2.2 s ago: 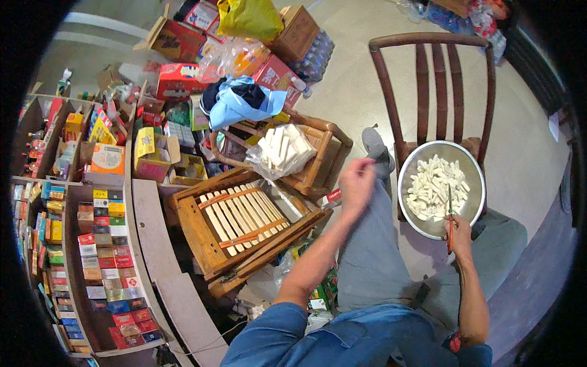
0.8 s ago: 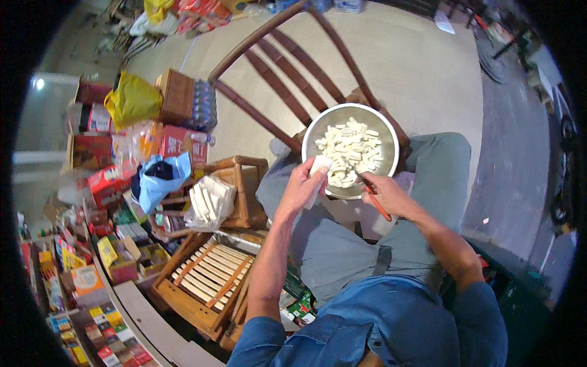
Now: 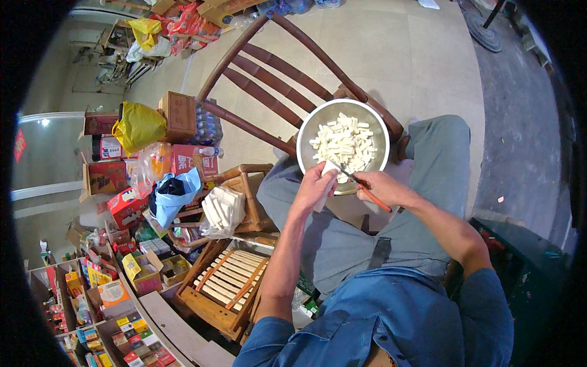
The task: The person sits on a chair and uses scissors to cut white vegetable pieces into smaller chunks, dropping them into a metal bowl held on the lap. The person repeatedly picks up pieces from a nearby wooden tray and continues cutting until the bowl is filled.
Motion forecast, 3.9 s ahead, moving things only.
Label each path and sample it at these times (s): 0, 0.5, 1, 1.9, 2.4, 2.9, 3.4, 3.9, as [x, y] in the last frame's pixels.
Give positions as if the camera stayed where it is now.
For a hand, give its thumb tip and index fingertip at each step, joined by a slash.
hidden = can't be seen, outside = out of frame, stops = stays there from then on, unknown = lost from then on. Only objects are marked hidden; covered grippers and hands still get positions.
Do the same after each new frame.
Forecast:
orange-handled scissors: [358, 183] [360, 185] [358, 185] [355, 185] [356, 184] [364, 169] [359, 181] [359, 183]
left hand: [335, 171]/[339, 173] [338, 176]/[338, 177] [341, 181]/[340, 181] [342, 184]/[341, 182] [342, 184]/[343, 176] [326, 173]/[336, 170] [338, 179]/[342, 179] [334, 178]/[339, 179]
right hand: [358, 191]/[355, 183] [362, 196]/[355, 182] [361, 195]/[357, 183] [359, 191]/[357, 179] [362, 193]/[359, 182] [364, 181]/[363, 174] [362, 193]/[354, 178] [361, 194]/[361, 188]

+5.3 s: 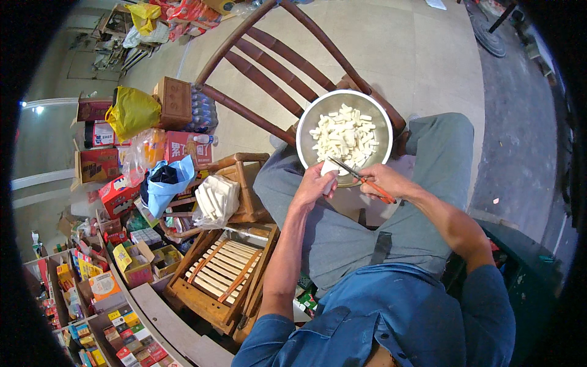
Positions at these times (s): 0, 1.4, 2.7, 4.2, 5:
white vegetable stick: [328, 172] [328, 172] [327, 171] [331, 160] [332, 158]
left hand: [336, 172]/[338, 173] [339, 176]/[337, 179] [341, 178]/[340, 173] [334, 161]/[328, 155] [330, 159]/[324, 153]
right hand: [362, 193]/[358, 185] [362, 191]/[356, 179] [362, 188]/[357, 175] [352, 189]/[349, 181] [351, 187]/[348, 180]

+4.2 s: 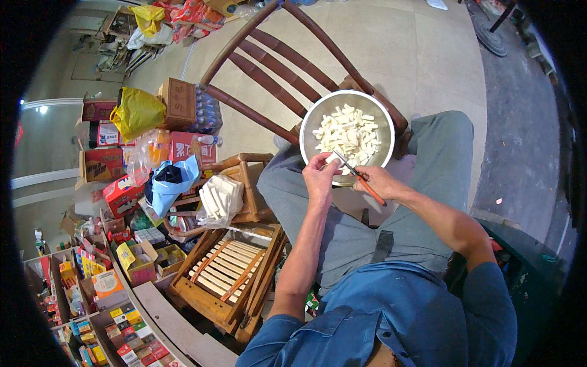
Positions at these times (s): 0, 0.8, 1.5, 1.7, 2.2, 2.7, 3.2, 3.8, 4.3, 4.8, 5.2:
orange-handled scissors: [357, 175] [355, 172] [356, 174] [356, 173] [356, 171] [356, 173] [357, 172] [372, 155] [373, 158] [368, 158] [366, 155]
white vegetable stick: hidden hidden hidden hidden hidden hidden hidden [202, 197] [207, 201] [194, 206] [237, 175]
left hand: [336, 160]/[331, 154] [332, 158]/[327, 153] [331, 157]/[326, 154] [330, 158]/[325, 155] [335, 156]/[331, 153] [332, 153]/[328, 151] [334, 155]/[332, 153] [213, 194]/[209, 197] [211, 208]/[206, 210] [198, 209]/[194, 210] [238, 178]/[239, 169]
right hand: [354, 188]/[352, 180] [354, 185]/[351, 179] [352, 183]/[349, 178] [355, 184]/[352, 182] [354, 182]/[353, 179] [355, 183]/[352, 181] [356, 180]/[358, 181] [370, 163]/[371, 160] [370, 166]/[371, 163] [364, 165]/[365, 163] [363, 167]/[363, 163]

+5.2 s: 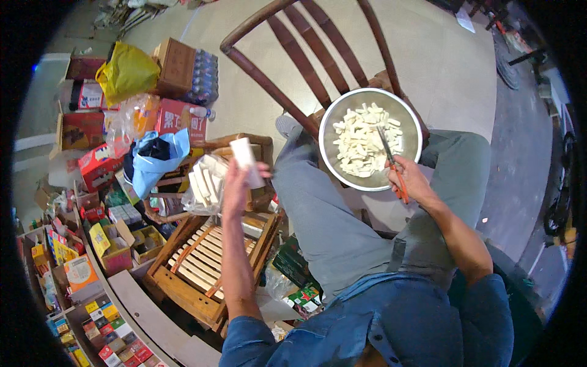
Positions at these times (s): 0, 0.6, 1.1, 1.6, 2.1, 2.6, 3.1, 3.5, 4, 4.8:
orange-handled scissors: [392, 163] [391, 182] [390, 181] [390, 184] [384, 190] [392, 188] [405, 167] [398, 172] [396, 175] [394, 168]
white vegetable stick: [247, 162] [365, 166] [360, 168] [359, 172] [355, 182] [357, 177] [359, 155] [355, 164] [365, 171] [370, 164]
left hand: [247, 166]/[248, 155] [370, 167]/[372, 163] [366, 168]/[367, 165] [364, 172]/[364, 173] [361, 180]/[362, 181] [364, 182]/[361, 179] [364, 159]/[354, 157] [362, 154]/[357, 150] [373, 159]/[370, 157] [381, 163]/[379, 156]
right hand: [388, 176]/[386, 170] [390, 196]/[386, 176] [391, 195]/[385, 185] [389, 196]/[388, 193] [385, 203]/[383, 196] [389, 192]/[386, 184] [404, 179]/[401, 176] [397, 182]/[395, 177] [393, 186]/[397, 181] [394, 182]/[394, 170]

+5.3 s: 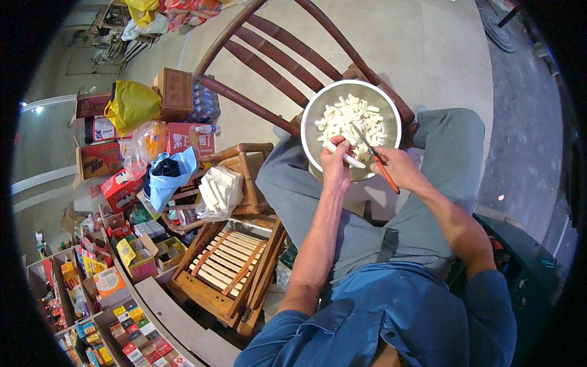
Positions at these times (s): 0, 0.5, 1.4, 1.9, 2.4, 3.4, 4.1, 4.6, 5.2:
orange-handled scissors: [374, 154] [370, 159] [381, 151] [375, 157] [371, 168] stops
white vegetable stick: [343, 154] [341, 154] [334, 159] [339, 162] [342, 169] [340, 169] [341, 171] [342, 170] [337, 172]
left hand: [346, 141]/[342, 138] [348, 142]/[343, 140] [333, 141]/[332, 143] [338, 151]/[345, 148] [345, 162]/[352, 158] [346, 164]/[350, 165] [350, 167]/[351, 170] [353, 166]/[353, 166] [348, 168]/[348, 168]
right hand: [372, 168]/[375, 161] [371, 174]/[371, 161] [378, 159]/[382, 152] [374, 172]/[376, 161] [372, 183]/[368, 162] [370, 184]/[371, 176] [369, 181]/[372, 171] stops

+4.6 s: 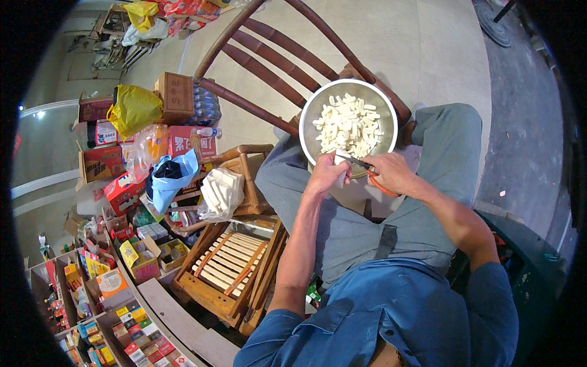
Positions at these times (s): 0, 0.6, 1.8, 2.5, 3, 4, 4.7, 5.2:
left hand: [350, 163]/[351, 164] [346, 166]/[346, 165] [339, 157]/[345, 157] [348, 161]/[351, 162] [345, 162]/[348, 163] [345, 166]/[347, 164] stops

